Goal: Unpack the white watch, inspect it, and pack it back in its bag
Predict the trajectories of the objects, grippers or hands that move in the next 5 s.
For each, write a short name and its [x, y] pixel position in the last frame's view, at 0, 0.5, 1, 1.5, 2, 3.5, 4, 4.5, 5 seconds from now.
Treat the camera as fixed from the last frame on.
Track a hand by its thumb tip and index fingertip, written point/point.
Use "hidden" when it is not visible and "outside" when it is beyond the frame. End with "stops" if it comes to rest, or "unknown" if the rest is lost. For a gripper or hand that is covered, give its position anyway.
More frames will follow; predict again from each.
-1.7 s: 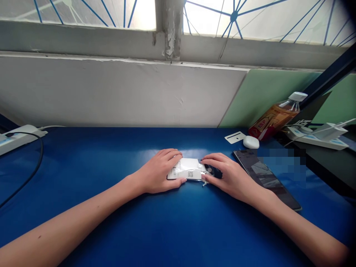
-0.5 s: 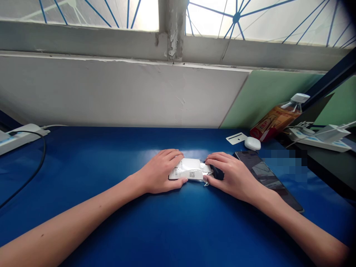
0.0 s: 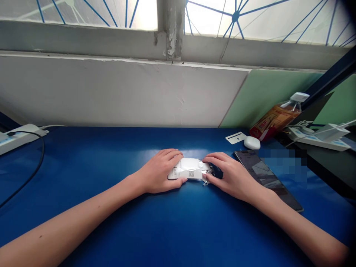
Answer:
white wristwatch: hidden hidden hidden [206, 168] [208, 167] [220, 167] [195, 148] stops
clear plastic bag with white label and round tag: [188, 169] [188, 169] [188, 170] [187, 169] [187, 170] [194, 172] [200, 169] stops
left hand: [185, 180]/[187, 160] [185, 180]/[188, 159] [185, 181]/[187, 160] [184, 179]/[187, 160] [184, 179]/[186, 159] [201, 184]/[206, 175] [201, 160]/[210, 173] [196, 158]/[206, 171] [199, 161]/[208, 171]
right hand: [206, 173]/[203, 163] [206, 172]/[203, 163] [207, 173]/[203, 164] [208, 172]/[205, 163] [208, 176]/[202, 164] [212, 169]/[213, 163] [197, 122]/[184, 132] [193, 126]/[176, 131] [197, 125]/[178, 130]

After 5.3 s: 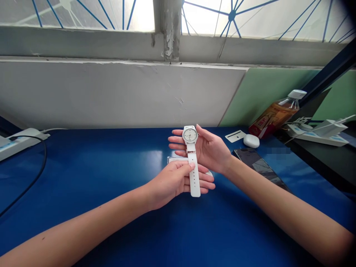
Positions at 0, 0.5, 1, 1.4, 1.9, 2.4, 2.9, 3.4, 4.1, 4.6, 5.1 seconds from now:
white wristwatch: [191, 151] [195, 149] [186, 159] [191, 154] [186, 148] [194, 149] [192, 152] [194, 156] [193, 157] [194, 152] [191, 144]
left hand: [198, 163]/[209, 173] [197, 158]/[203, 163] [191, 155]/[201, 163] [197, 157]/[208, 167] [191, 153]/[200, 163] [197, 160]/[207, 169] [200, 164]/[210, 173] [203, 167]/[211, 179] [202, 167]/[211, 178] [194, 162]/[209, 170] [197, 159]/[198, 151]
right hand: [194, 126]/[175, 132] [195, 125]/[185, 125] [212, 146]/[215, 133] [219, 132]/[198, 137] [196, 130]/[190, 129] [196, 127]/[184, 124] [187, 137]/[177, 132] [184, 144]/[176, 138] [183, 145]/[175, 138] [194, 132]/[181, 129] [194, 133]/[191, 135]

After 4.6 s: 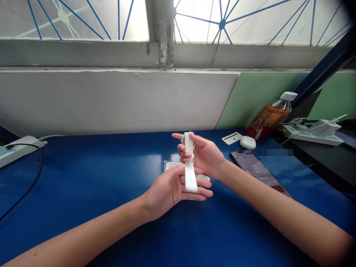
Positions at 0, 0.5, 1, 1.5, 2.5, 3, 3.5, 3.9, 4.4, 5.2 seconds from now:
white wristwatch: [189, 156] [185, 148] [182, 158] [186, 153] [186, 149] [190, 157] [208, 161] [202, 164] [201, 167] hidden
clear plastic bag with white label and round tag: [175, 165] [175, 165] [175, 165] [175, 165] [175, 165] [175, 165] [184, 171] stops
left hand: [188, 166]/[204, 173] [191, 163]/[192, 154] [197, 172]/[200, 178] [194, 165]/[200, 173] [193, 163]/[199, 170] [179, 166]/[185, 153] [188, 184]/[187, 162] [186, 180]/[187, 161] stops
right hand: [189, 135]/[176, 133] [187, 136]/[185, 139] [180, 147]/[171, 144] [188, 135]/[173, 138] [191, 132]/[175, 135] [196, 156]/[193, 155] [214, 157]/[209, 155] [208, 161]/[202, 159] [204, 169]/[205, 165] [207, 170]/[197, 161]

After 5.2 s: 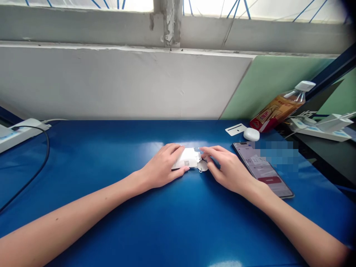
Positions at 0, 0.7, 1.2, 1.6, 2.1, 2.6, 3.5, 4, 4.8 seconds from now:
clear plastic bag with white label and round tag: [187, 159] [188, 160] [187, 160] [187, 160] [188, 160] [189, 163] [192, 169] [189, 167] [189, 168]
left hand: [188, 169]/[188, 151] [188, 170]/[189, 150] [187, 171]/[188, 151] [188, 170]/[189, 151] [188, 170]/[189, 151] [189, 171]/[194, 154] [191, 188]/[192, 144] [188, 187]/[187, 150] [188, 187]/[187, 150]
right hand: [209, 159]/[199, 150] [211, 153]/[206, 146] [200, 165]/[193, 158] [199, 167]/[189, 159] [198, 169]/[187, 158] [204, 158]/[193, 152] [203, 150]/[198, 148] [198, 182]/[194, 147] [198, 187]/[194, 146]

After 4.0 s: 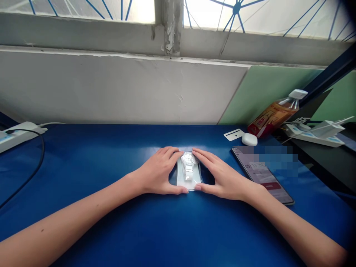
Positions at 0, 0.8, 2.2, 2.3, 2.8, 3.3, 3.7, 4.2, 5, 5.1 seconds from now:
clear plastic bag with white label and round tag: [189, 173] [189, 173] [186, 172] [186, 172] [186, 172] [181, 168] stops
left hand: [188, 193]/[186, 155] [187, 194]/[187, 155] [181, 195]/[181, 153] [180, 193]/[181, 152] [178, 186]/[180, 152] [178, 181]/[180, 155] [174, 184]/[174, 154] stops
right hand: [198, 189]/[193, 152] [198, 194]/[194, 151] [198, 190]/[193, 151] [197, 190]/[192, 152] [197, 180]/[194, 154] [198, 174]/[194, 151] [198, 177]/[195, 153] stops

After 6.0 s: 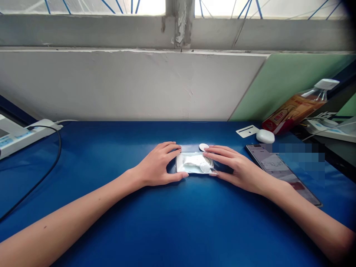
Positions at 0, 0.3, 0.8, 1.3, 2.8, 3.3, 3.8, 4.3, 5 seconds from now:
left hand: [186, 176]/[187, 154] [182, 169]/[186, 142] [184, 175]/[188, 151] [186, 177]/[183, 150] [186, 178]/[185, 151] [193, 176]/[190, 151] [192, 176]/[190, 154] [187, 173]/[187, 153] [191, 172]/[190, 153]
right hand: [214, 174]/[202, 154] [219, 158]/[212, 158] [213, 174]/[207, 148] [212, 178]/[206, 149] [216, 164]/[211, 143] [205, 172]/[202, 152] [212, 162]/[201, 146] [214, 161]/[206, 157] [209, 169]/[204, 159]

